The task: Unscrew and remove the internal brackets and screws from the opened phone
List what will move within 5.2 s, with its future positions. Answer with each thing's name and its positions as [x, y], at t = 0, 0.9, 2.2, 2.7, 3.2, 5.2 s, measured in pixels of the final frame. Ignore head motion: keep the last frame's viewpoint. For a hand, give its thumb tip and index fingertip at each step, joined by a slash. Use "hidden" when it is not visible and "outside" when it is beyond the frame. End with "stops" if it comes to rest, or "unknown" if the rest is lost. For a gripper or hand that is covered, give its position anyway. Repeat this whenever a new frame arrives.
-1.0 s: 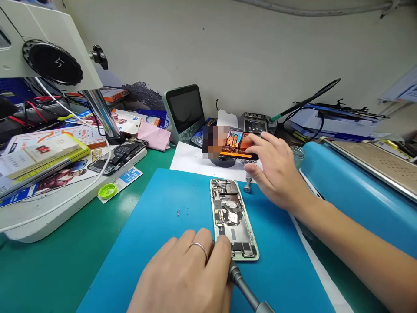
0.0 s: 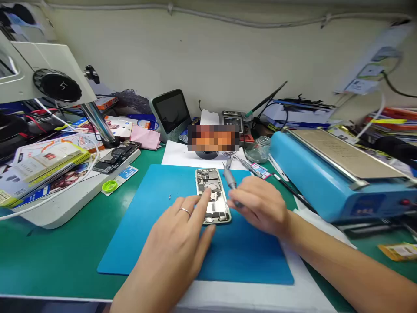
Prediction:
large gray precision screwdriver: [232, 183] [241, 200] [241, 191] stops
left hand: [210, 222]/[214, 190] [190, 257]/[188, 218] [195, 133]/[192, 131] [196, 131]/[193, 132] [196, 131]/[192, 132] [248, 273]/[252, 262]

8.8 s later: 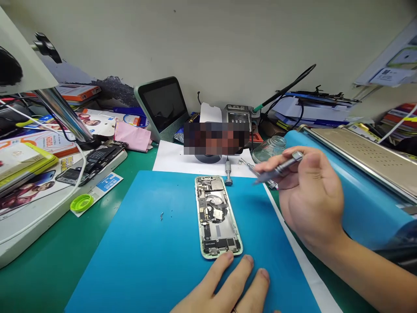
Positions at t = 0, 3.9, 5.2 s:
large gray precision screwdriver: [279, 170] [249, 191] [255, 190]
right hand: [306, 151]/[283, 157] [239, 186]/[247, 178] [246, 187]/[254, 178]

